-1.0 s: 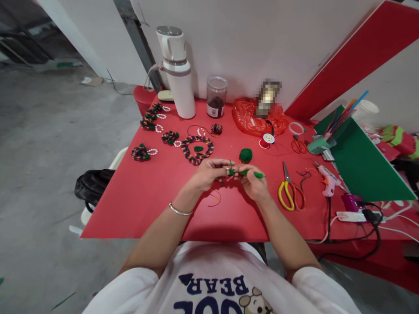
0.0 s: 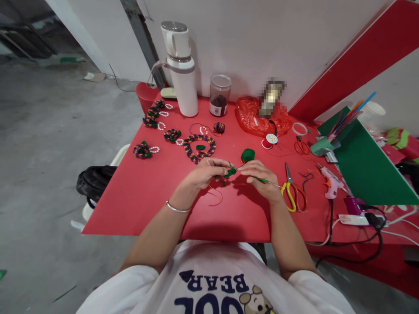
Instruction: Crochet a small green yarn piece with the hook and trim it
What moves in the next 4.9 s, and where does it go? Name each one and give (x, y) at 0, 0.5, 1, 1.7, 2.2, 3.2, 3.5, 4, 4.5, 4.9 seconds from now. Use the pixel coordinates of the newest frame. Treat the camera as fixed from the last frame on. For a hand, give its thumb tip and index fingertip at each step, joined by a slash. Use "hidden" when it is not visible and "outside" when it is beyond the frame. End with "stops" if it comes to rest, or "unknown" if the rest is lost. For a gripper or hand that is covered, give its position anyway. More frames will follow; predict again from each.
green-handled crochet hook: (261, 180) (267, 178) (248, 185) (265, 179) (257, 180) (262, 177) (262, 177) (261, 177) (256, 179) (248, 184)
left hand: (229, 174)/(232, 168) (231, 178)/(233, 172) (237, 170)/(236, 161) (227, 178)/(232, 171) (237, 171)/(238, 162) (236, 178)/(236, 173) (235, 179)/(236, 173) (235, 178)/(235, 172) (231, 175)/(233, 169) (230, 170)/(232, 164)
right hand: (246, 181)/(239, 175) (253, 178)/(244, 180) (237, 177)/(235, 169) (251, 183)/(244, 178) (244, 178)/(236, 173) (249, 178)/(243, 179) (249, 176)/(243, 178) (248, 177)/(242, 179) (242, 177)/(237, 179) (234, 179)/(230, 175)

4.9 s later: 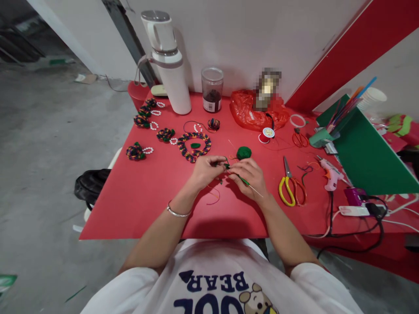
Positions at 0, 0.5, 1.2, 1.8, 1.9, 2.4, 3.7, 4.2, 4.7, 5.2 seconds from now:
green-handled crochet hook: (244, 181) (241, 184) (242, 182) (244, 182) (244, 181) (245, 179) (256, 174) (250, 175) (250, 178) (259, 177)
left hand: (226, 168)/(227, 161) (228, 161)/(227, 159) (224, 162)/(230, 160) (227, 164)/(235, 161) (227, 164)/(235, 161) (228, 163)/(232, 158) (226, 171)/(226, 163) (230, 165)/(229, 152) (230, 168)/(232, 158) (224, 173)/(227, 165)
right hand: (230, 177)/(226, 173) (228, 176)/(224, 171) (229, 174)/(226, 169) (231, 173)/(228, 169) (232, 173)/(228, 170) (233, 171)/(229, 168) (244, 172)/(237, 174) (237, 170)/(232, 166) (236, 177)/(231, 169) (242, 179)/(236, 175)

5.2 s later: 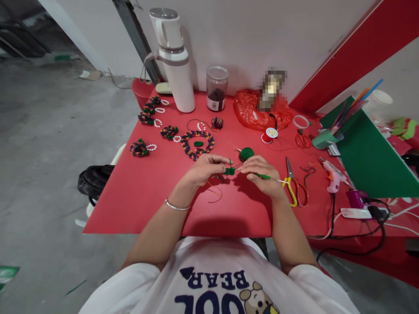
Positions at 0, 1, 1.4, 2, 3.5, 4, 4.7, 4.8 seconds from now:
green-handled crochet hook: (262, 176) (248, 181) (258, 173) (263, 173) (257, 172) (260, 169) (255, 172) (253, 174)
small green crocheted piece: (229, 171) (235, 162) (235, 166) (233, 168) (235, 165) stops
left hand: (227, 171)/(230, 164) (235, 164)/(234, 153) (234, 168)/(236, 159) (236, 169)/(237, 160) (240, 169)/(239, 158) (238, 166)/(235, 158) (236, 163)/(234, 155) (234, 160)/(232, 156)
right hand: (245, 177)/(239, 174) (236, 173)/(234, 165) (246, 172)/(239, 167) (248, 174)/(241, 169) (245, 172)/(238, 166) (248, 165)/(240, 163) (243, 167)/(237, 163) (241, 168)/(235, 164)

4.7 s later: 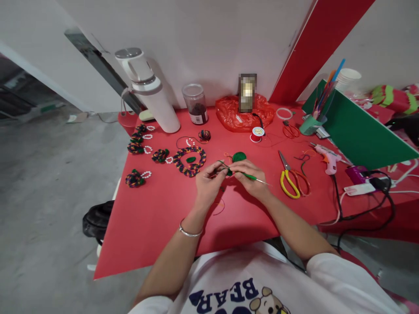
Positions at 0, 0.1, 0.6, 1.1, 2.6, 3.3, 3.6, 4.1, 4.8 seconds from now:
left hand: (228, 170)/(225, 163) (226, 168)/(224, 164) (225, 168)/(225, 166) (226, 171)/(226, 163) (225, 171)/(228, 164) (229, 173)/(234, 166) (229, 173)/(233, 166) (225, 168)/(224, 168) (193, 157)/(188, 153)

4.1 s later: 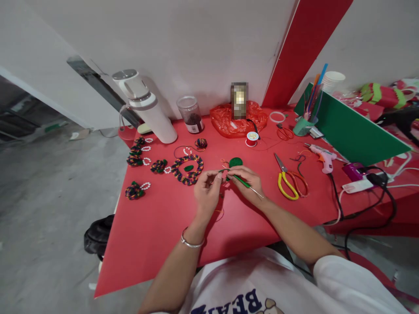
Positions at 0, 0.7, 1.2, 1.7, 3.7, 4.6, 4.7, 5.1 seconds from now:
green-handled crochet hook: (243, 182) (245, 178) (244, 186) (240, 184) (256, 169) (267, 185) (266, 185) (245, 183)
small green crocheted piece: (227, 177) (231, 176) (228, 193) (227, 186) (240, 175) (251, 190) (248, 189) (226, 186)
left hand: (221, 174)/(220, 174) (189, 165)/(185, 162) (204, 169)/(221, 160) (192, 177)/(203, 162) unknown
right hand: (230, 176)/(226, 176) (232, 173)/(229, 172) (228, 190)/(227, 188) (226, 183)/(224, 184) (238, 172)/(239, 168) (249, 186)/(249, 183) (247, 186)/(247, 183) (226, 184)/(226, 178)

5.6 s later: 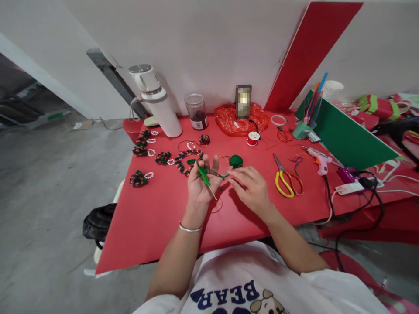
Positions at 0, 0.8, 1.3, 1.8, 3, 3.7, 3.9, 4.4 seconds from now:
green-handled crochet hook: (205, 178) (204, 179) (200, 176) (212, 173) (243, 174) stops
small green crocheted piece: (192, 162) (191, 163) (189, 164) (201, 161) (226, 173) stops
left hand: (198, 161)/(205, 164) (198, 160)/(201, 165) (193, 160)/(194, 164) (203, 160)/(205, 165) (231, 175)/(221, 157) (226, 172)/(219, 156) stops
right hand: (230, 180)/(224, 172) (232, 169)/(231, 173) unknown

